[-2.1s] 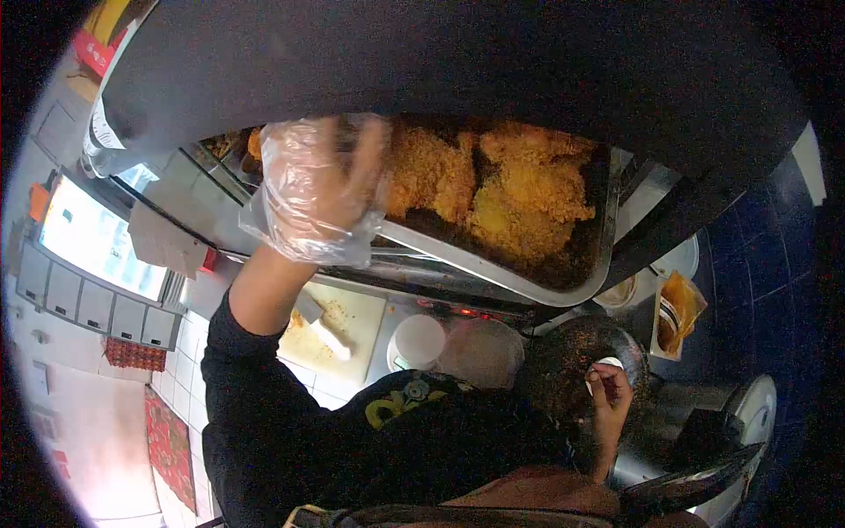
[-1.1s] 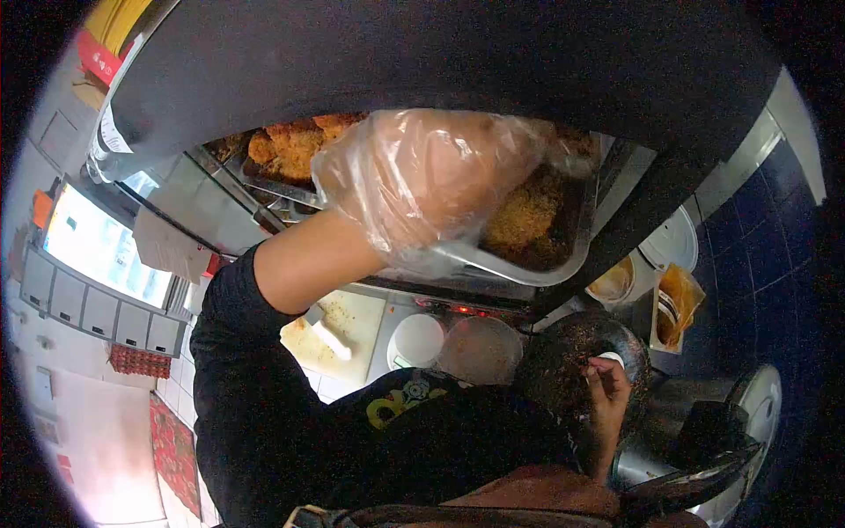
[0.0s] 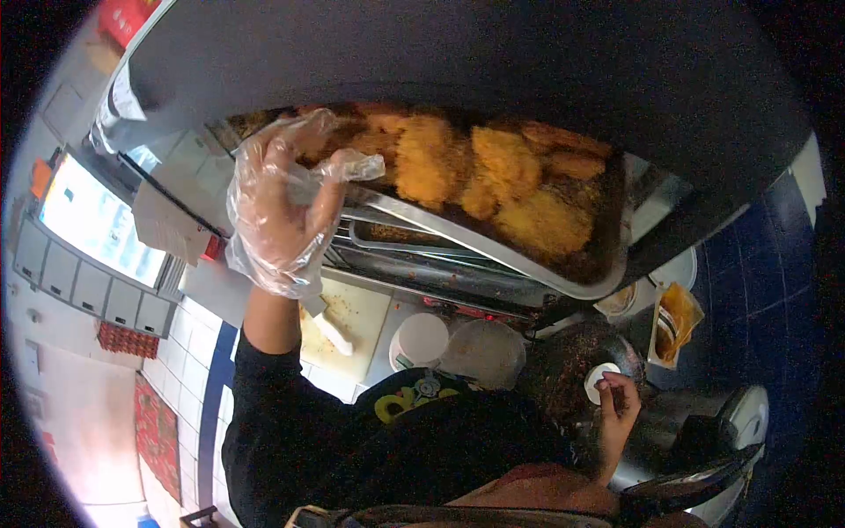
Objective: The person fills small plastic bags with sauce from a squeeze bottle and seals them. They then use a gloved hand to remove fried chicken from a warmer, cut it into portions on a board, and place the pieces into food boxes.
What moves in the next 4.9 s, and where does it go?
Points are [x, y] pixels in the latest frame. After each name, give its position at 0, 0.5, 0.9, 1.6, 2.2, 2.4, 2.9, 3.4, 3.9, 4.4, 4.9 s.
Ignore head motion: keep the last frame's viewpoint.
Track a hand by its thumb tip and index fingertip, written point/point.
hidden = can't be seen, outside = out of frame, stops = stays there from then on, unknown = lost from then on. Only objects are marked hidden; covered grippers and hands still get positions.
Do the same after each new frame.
metal tray of fried chicken: [456, 185] [407, 155] [428, 137] [440, 133] [456, 121] stops
long breaded chicken fillet: hidden hidden hidden hidden hidden hidden hidden [377, 140] [377, 140] [377, 140] [409, 232]
left hand: [341, 155]/[318, 123] [332, 169]/[308, 150] [366, 194]/[349, 156] [351, 199]/[340, 148] [425, 152]/[409, 123] [404, 144]/[382, 117] [364, 119]/[353, 98] [343, 41]/[323, 38] [334, 29]/[310, 25] [327, 43]/[301, 34] [322, 210]/[258, 166]
right hand: [605, 382]/[606, 379] [537, 294]/[555, 288] [560, 228]/[568, 229] [532, 256]/[537, 264] [567, 353]/[573, 358] [577, 350]/[580, 354] [558, 382]/[562, 386] [560, 400]/[566, 400] [563, 383]/[568, 381] [556, 390]/[562, 387] [537, 398]/[542, 395]

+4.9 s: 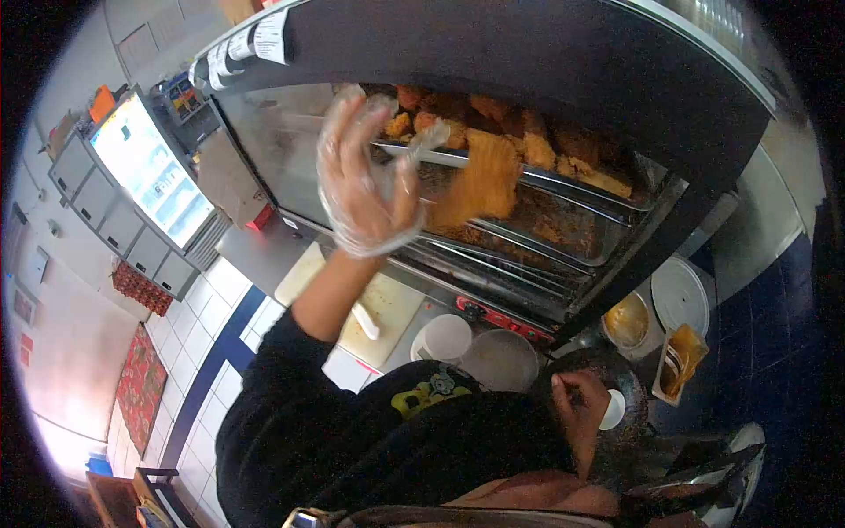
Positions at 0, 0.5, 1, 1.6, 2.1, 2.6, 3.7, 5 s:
long breaded chicken fillet: [482, 182] [466, 372] [468, 374] [462, 370] [467, 359] [464, 361] [475, 365] [475, 365]
fried chicken drumstick: [399, 125] [399, 125] [399, 125] [399, 125] hidden hidden outside outside
left hand: [433, 144]/[406, 100] [446, 376]/[454, 350] [392, 277]/[444, 272] [351, 254]/[407, 243] [413, 133]/[382, 96] [408, 121]/[391, 110] outside outside
right hand: [552, 379]/[556, 377] [524, 407]/[526, 396] [484, 407]/[488, 395] [456, 381]/[471, 356] [475, 370]/[484, 354] [465, 376]/[480, 357] outside outside

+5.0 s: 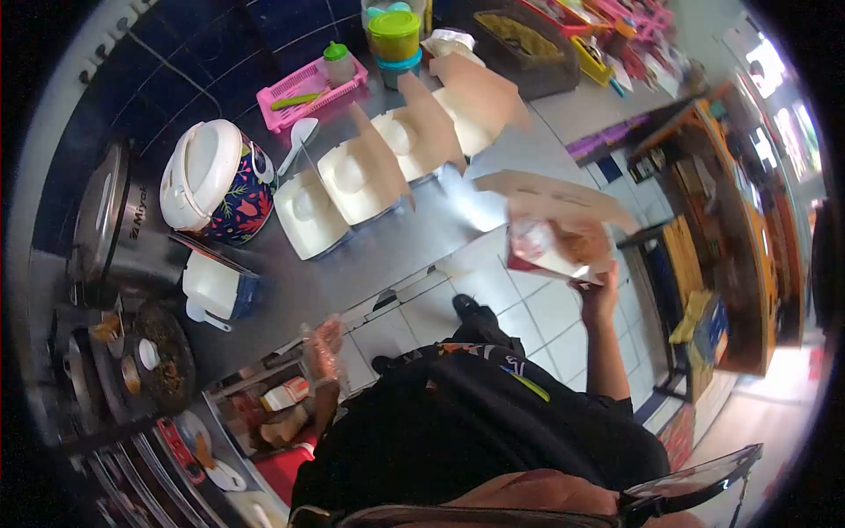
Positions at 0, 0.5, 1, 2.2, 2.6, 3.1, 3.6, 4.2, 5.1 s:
long breaded chicken fillet: [202, 449] [202, 449] [202, 449] [202, 449] [202, 449] [202, 449] [202, 449] [201, 453] outside
fried chicken drumstick: [576, 244] hidden hidden hidden [571, 117] hidden hidden hidden hidden
red paper food box: [557, 240] [563, 111] hidden [578, 340] [562, 108] [544, 107] hidden hidden hidden
left hand: [312, 329]/[327, 319] [358, 365]/[371, 343] outside outside/[326, 526] [368, 356]/[366, 331] [365, 388]/[360, 369] outside [217, 478]/[201, 472] outside
right hand: [601, 267]/[597, 255] [529, 117]/[521, 109] [318, 448]/[313, 444] [417, 389]/[419, 382] [582, 120]/[584, 120] [534, 97]/[530, 94] [236, 287]/[229, 278] [270, 503]/[265, 502] [261, 515]/[255, 513]

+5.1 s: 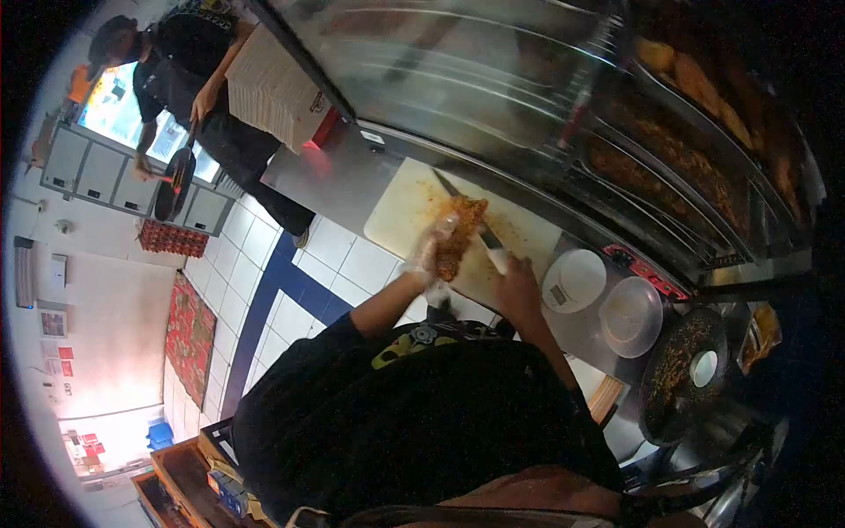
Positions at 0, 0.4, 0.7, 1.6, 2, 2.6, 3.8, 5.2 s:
long breaded chicken fillet: [457, 235] [440, 224] [459, 245] [465, 245] [461, 240] [461, 240] [461, 240] [472, 243]
white-handled kitchen knife: [481, 227] [474, 240] [448, 222] [470, 254] [455, 252] [465, 237] [459, 231] [468, 279]
left hand: [455, 236]/[474, 223] [426, 228]/[417, 208] [443, 241]/[436, 234] [448, 235]/[442, 233] [432, 234]/[420, 236] [442, 226]/[439, 223] [445, 214]/[436, 212] [469, 277]/[488, 243]
right hand: [499, 276]/[509, 258] [494, 307]/[505, 307] [485, 276]/[491, 287] [500, 265]/[519, 269] [486, 262]/[505, 260] [496, 244]/[513, 241] [498, 247]/[518, 254] [478, 312]/[452, 330]

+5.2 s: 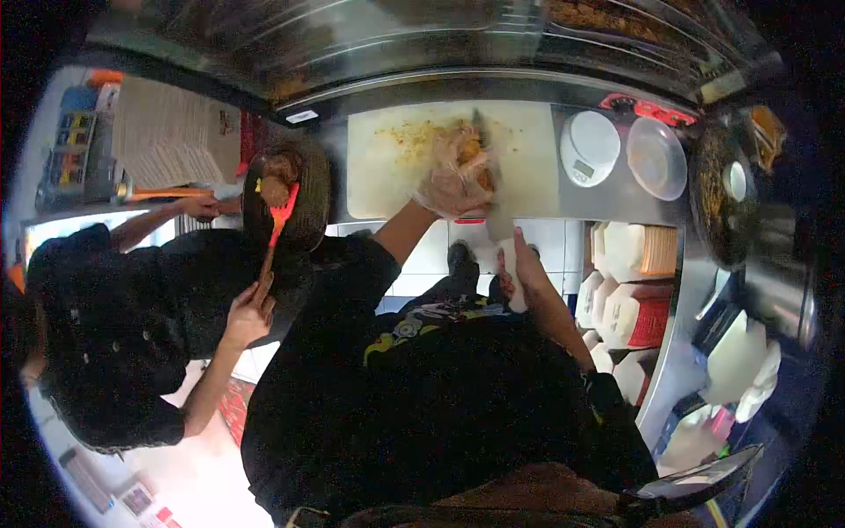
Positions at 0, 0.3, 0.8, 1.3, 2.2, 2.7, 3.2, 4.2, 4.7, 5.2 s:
long breaded chicken fillet: [473, 161] [468, 158] [618, 218] [684, 441] [702, 445] hidden hidden hidden hidden hidden
white-handled kitchen knife: [494, 198] [476, 212] [596, 267] [657, 454] [712, 471] [776, 314] [793, 173] [783, 141] [552, 149] [508, 172]
rounded breaded chicken fillet: hidden hidden hidden hidden hidden hidden hidden [641, 5] [492, 171] [498, 172]
left hand: [492, 196]/[492, 150] [492, 186]/[485, 139] [633, 272]/[659, 230] [672, 459]/[695, 454] [722, 406]/[732, 392] [768, 204]/[775, 171] unknown
right hand: [519, 227]/[503, 260] [500, 220]/[482, 254] [599, 295]/[563, 317] [651, 466]/[633, 463] [690, 480]/[689, 463] [735, 359]/[717, 338] [777, 231]/[758, 218] [776, 201]/[754, 187] [620, 192]/[614, 185] [541, 185]/[553, 189]

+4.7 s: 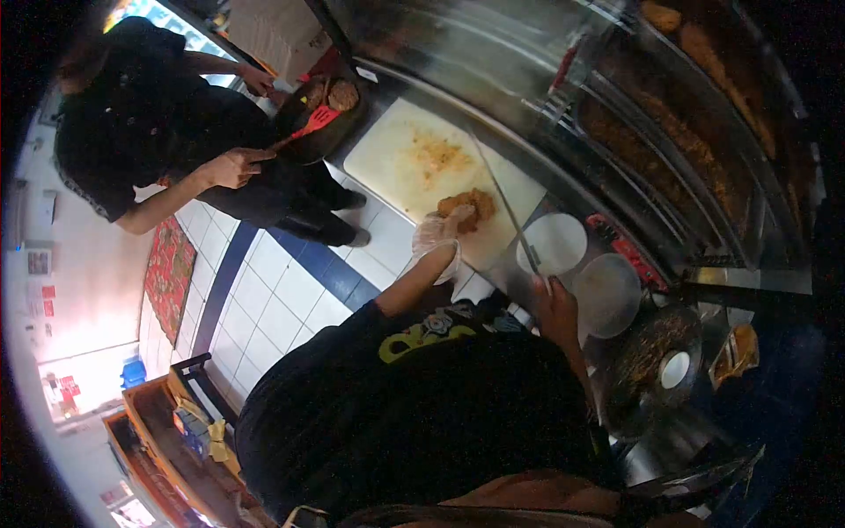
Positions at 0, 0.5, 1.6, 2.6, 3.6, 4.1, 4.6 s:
white-handled kitchen knife: [508, 218] [468, 214] [474, 211] [493, 210] [455, 206] [454, 220] [523, 259]
left hand: [455, 219]/[446, 222] [454, 179]/[451, 172] [476, 171]/[461, 166] [497, 170]/[490, 165] [452, 169]/[443, 170] [439, 191]/[446, 182] [434, 239]/[465, 230]
right hand: [537, 285]/[542, 282] [481, 238]/[494, 251] [485, 242]/[494, 259] [492, 248]/[508, 239] [464, 237]/[483, 249] [463, 246]/[482, 253] [495, 313]/[503, 309]

